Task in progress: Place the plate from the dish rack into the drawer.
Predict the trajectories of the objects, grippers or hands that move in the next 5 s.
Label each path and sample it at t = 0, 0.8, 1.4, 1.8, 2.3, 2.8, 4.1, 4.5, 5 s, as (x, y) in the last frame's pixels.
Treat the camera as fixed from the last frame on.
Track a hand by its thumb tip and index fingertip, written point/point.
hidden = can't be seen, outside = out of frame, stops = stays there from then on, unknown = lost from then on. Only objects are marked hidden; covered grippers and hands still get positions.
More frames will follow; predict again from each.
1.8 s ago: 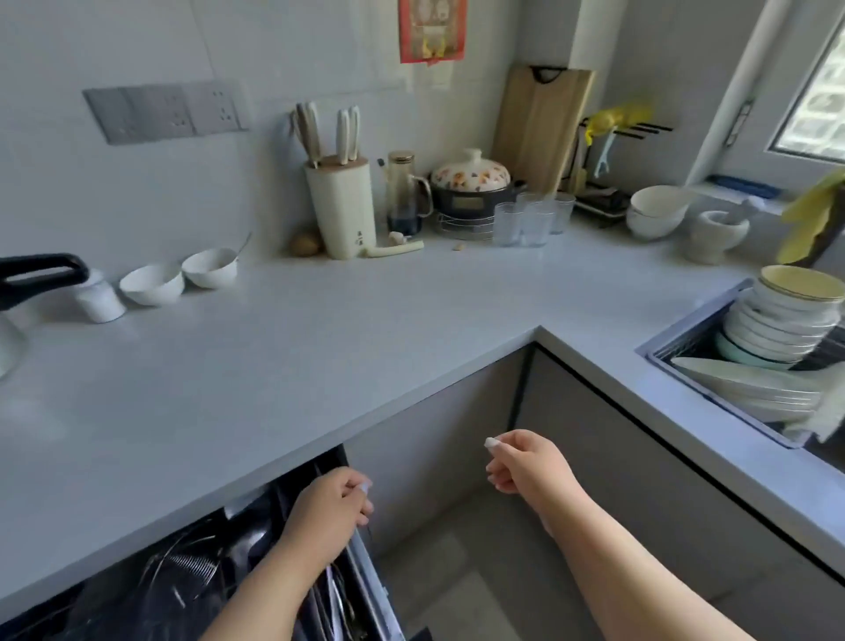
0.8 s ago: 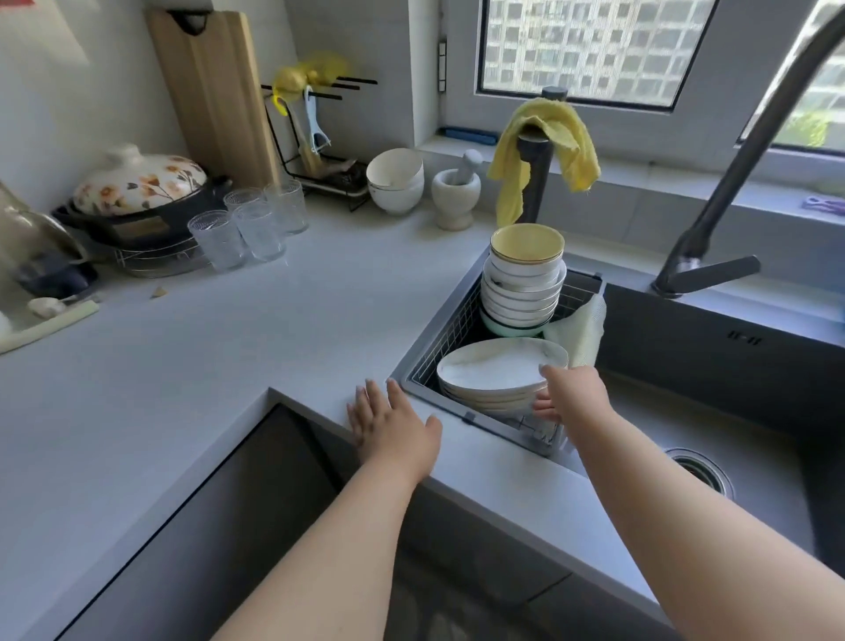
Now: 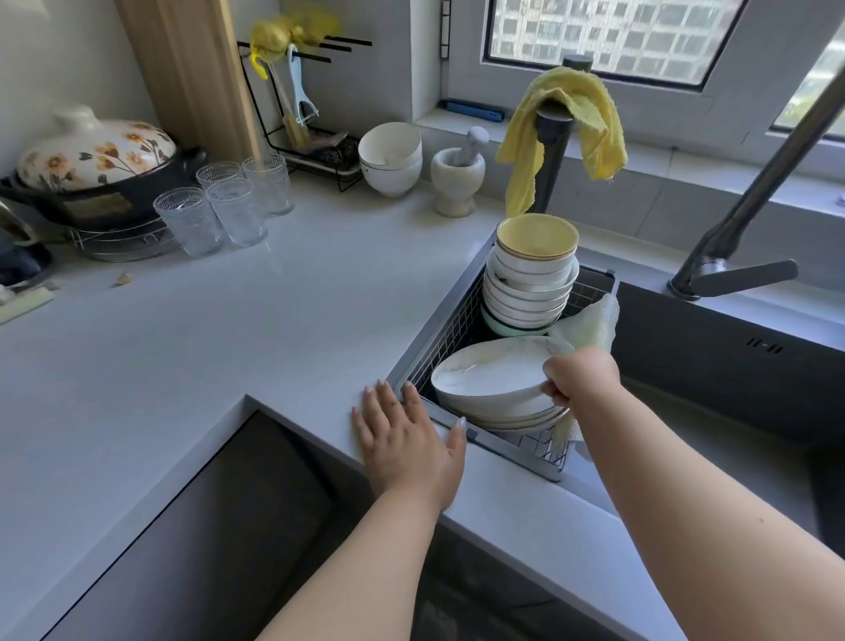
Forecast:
white marbled plate: (502, 371) (521, 352) (478, 374) (303, 447) outside hidden hidden hidden hidden
left hand: (456, 414)/(401, 375) (453, 415)/(402, 378) (364, 388)/(401, 401) (177, 543)/(212, 498) outside unknown
right hand: (564, 379)/(554, 382) (582, 379)/(591, 373) (552, 402)/(559, 390) (371, 469)/(373, 455) outside unknown

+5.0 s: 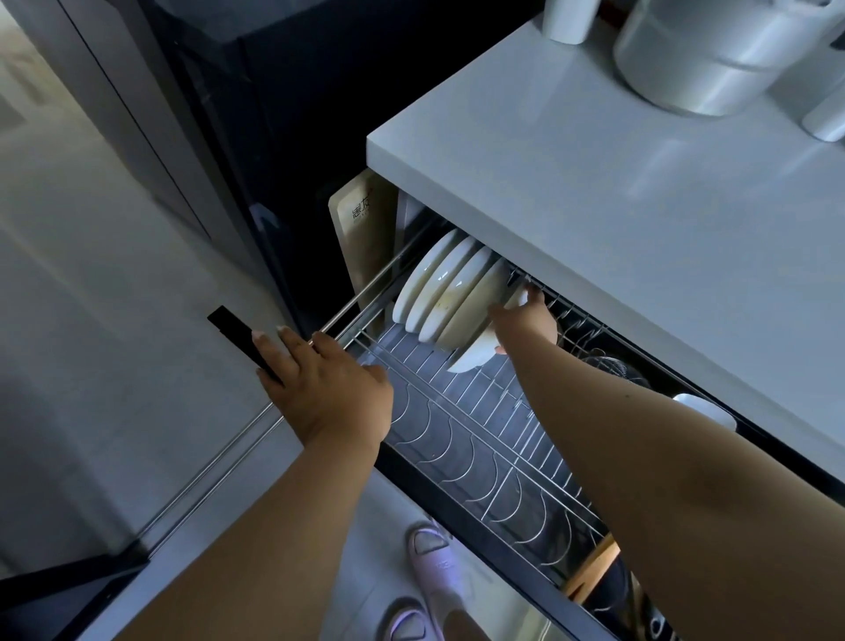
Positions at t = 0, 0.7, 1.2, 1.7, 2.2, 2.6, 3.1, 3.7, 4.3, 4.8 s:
white marbled plate: (486, 334) (481, 326) (476, 326) (481, 316) stops
left hand: (365, 364)/(314, 335) (363, 369)/(314, 342) (361, 371)/(315, 346) (363, 370)/(316, 351) (500, 397)/(466, 381) (756, 494)/(734, 495) outside outside unknown
right hand: (496, 308)/(528, 285) (492, 299)/(522, 276) (489, 294)/(520, 282) (500, 340)/(509, 338) (642, 426)/(622, 432) outside outside unknown

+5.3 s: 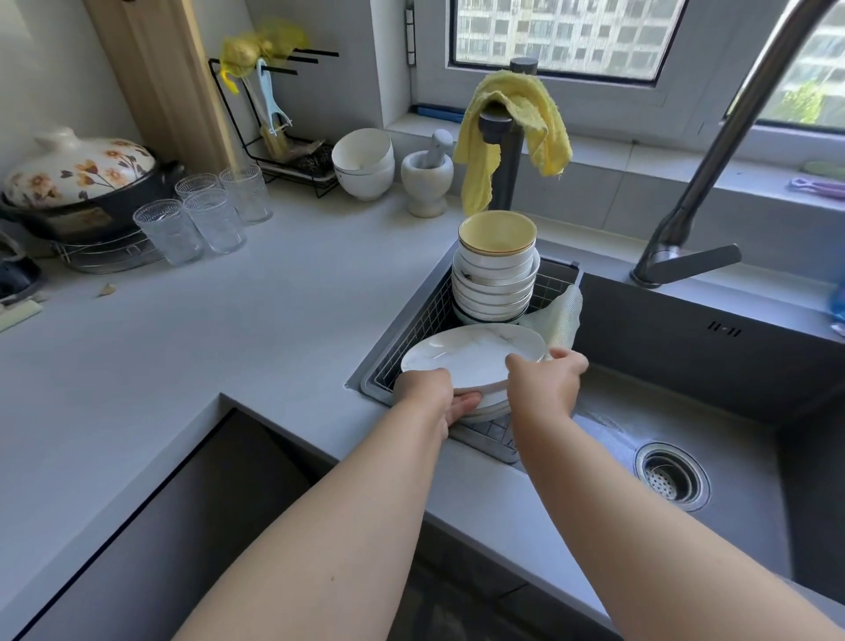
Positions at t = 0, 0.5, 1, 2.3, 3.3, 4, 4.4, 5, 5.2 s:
white marbled plate: (474, 357) (414, 387) outside hidden outside hidden hidden hidden hidden
left hand: (438, 385)/(446, 371) (337, 469)/(362, 448) outside unknown
right hand: (517, 361)/(551, 354) (461, 388)/(459, 386) outside unknown

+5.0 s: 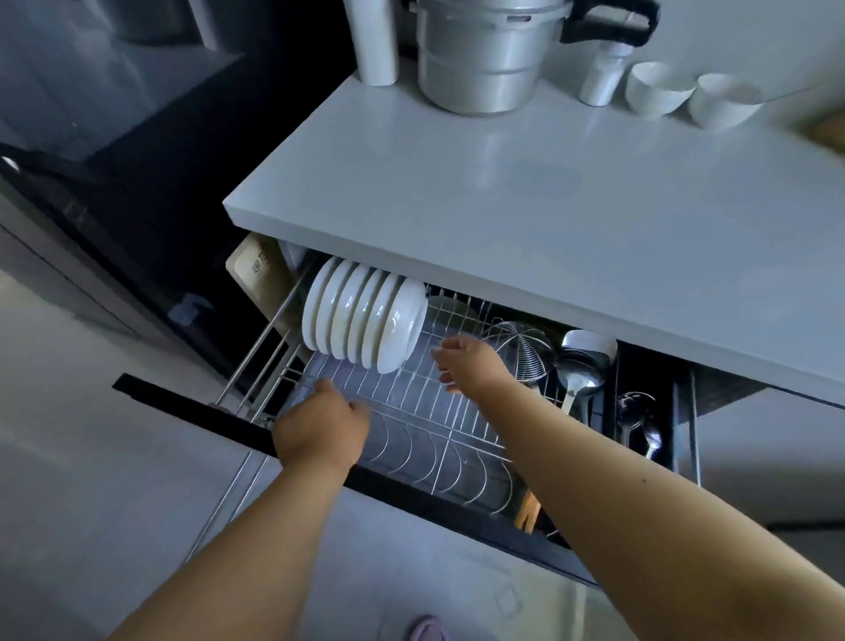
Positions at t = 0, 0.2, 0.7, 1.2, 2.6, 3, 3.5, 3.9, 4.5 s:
left hand: (346, 395)/(326, 390) (370, 404)/(365, 419) (678, 429)/(689, 441) outside outside outside outside outside outside
right hand: (433, 352)/(439, 351) (495, 363)/(490, 369) outside outside unknown

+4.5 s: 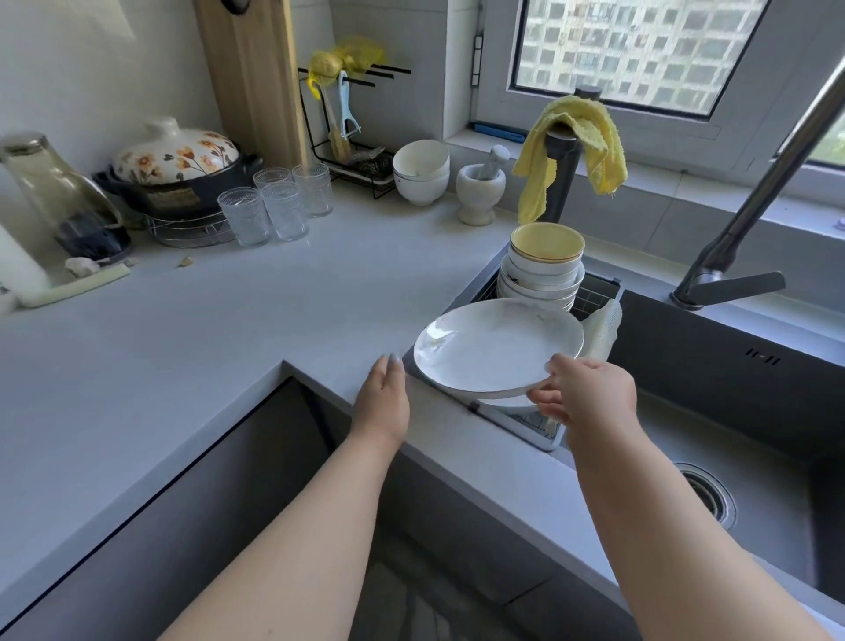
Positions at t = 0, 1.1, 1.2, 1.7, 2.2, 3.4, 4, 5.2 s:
white marbled plate: (498, 346) outside hidden hidden hidden outside outside hidden
left hand: (394, 353)/(387, 349) outside outside unknown
right hand: (552, 374)/(549, 375) outside outside unknown

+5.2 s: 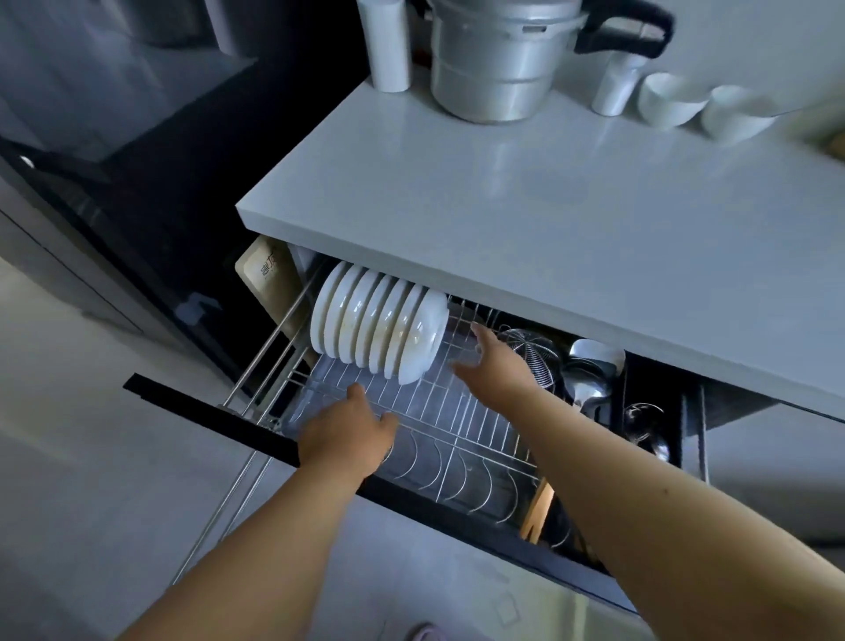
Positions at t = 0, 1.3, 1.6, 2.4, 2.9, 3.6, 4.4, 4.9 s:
white marbled plate: hidden outside outside outside outside outside outside (642, 431)
left hand: (386, 403)/(357, 384) outside outside outside outside outside outside (516, 384)/(515, 424)
right hand: (452, 361)/(476, 318) outside outside outside outside unknown

